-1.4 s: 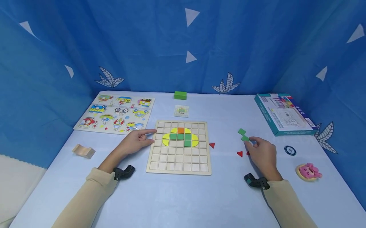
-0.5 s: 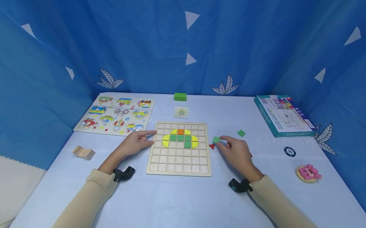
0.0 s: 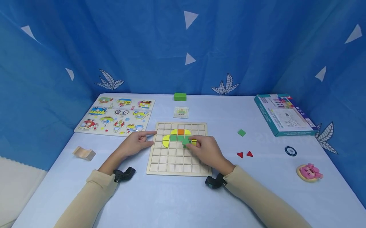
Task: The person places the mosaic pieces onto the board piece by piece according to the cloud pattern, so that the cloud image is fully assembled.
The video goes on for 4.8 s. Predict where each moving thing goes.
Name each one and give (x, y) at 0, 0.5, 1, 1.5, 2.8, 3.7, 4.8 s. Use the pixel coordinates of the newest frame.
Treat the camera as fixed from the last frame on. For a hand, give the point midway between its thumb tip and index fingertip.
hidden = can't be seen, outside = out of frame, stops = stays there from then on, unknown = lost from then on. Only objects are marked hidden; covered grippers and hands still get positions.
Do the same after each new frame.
green square tile: (242, 132) (242, 132) (242, 132) (242, 132) (241, 133) (240, 133) (197, 140)
right hand: (187, 144) (181, 146) (181, 145) (210, 132) (247, 136) (244, 135) (198, 142)

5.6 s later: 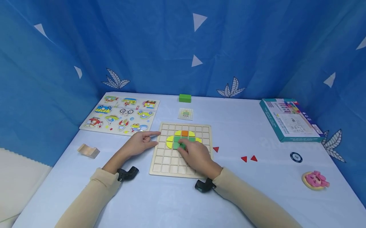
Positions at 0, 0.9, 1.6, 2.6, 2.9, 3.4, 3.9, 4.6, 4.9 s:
red triangle tile: (216, 149) hidden (216, 148) (204, 150) (185, 155) (176, 154) stops
right hand: (176, 147) (203, 146) (218, 152) (205, 153) (186, 157) (176, 155) (175, 155) (195, 156) (225, 157)

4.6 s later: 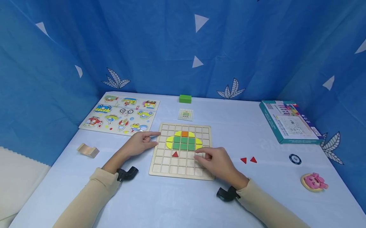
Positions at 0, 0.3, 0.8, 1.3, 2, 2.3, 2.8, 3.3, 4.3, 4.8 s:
red triangle tile: (244, 160) (244, 160) (244, 159) (244, 159) (229, 160) (215, 163) (187, 158) (183, 155) stops
right hand: (194, 157) (224, 158) (248, 161) (247, 162) (231, 163) (216, 166) (187, 160) (182, 157) (184, 156) (220, 161)

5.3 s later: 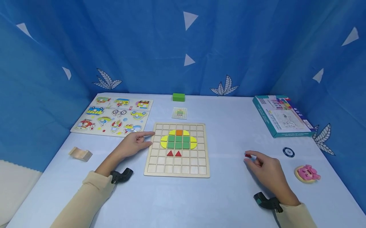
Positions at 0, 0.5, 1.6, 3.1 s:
red triangle tile: (248, 155) (248, 156) (219, 159) (185, 154)
right hand: (246, 158) (248, 156) (219, 161) (183, 156)

